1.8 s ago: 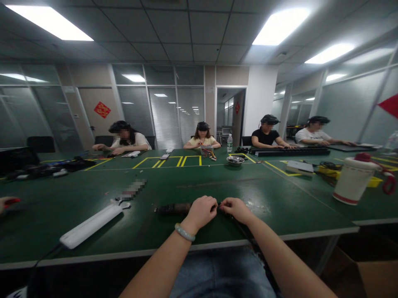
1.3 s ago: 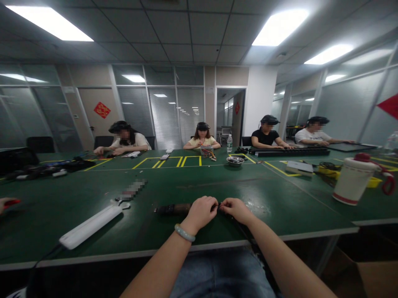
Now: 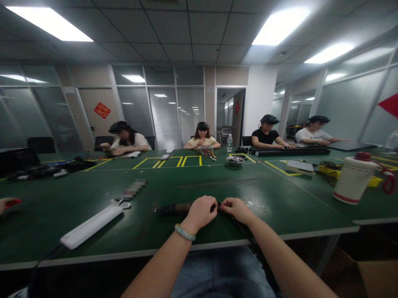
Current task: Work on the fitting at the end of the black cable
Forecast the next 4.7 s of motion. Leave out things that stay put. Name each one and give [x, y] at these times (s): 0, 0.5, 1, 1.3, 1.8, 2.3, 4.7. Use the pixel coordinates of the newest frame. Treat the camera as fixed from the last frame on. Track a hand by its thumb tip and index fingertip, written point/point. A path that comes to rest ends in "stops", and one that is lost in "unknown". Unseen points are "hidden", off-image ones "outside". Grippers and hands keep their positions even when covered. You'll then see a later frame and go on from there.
left hand: [216, 208]/[216, 208] [216, 208]/[216, 208] [216, 208]/[216, 207] [216, 208]/[217, 206] [216, 208]/[216, 208] [216, 208]/[216, 208] [208, 203]/[201, 197]

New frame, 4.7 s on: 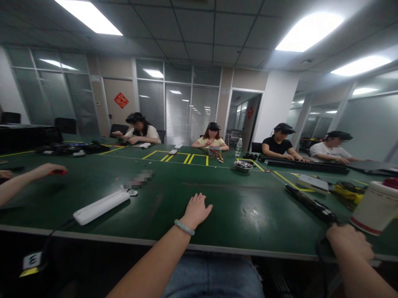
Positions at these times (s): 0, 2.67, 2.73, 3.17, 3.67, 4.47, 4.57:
dark cylindrical tool with black cable: hidden hidden [305, 204] [280, 195] [195, 200] [187, 206] [187, 206]

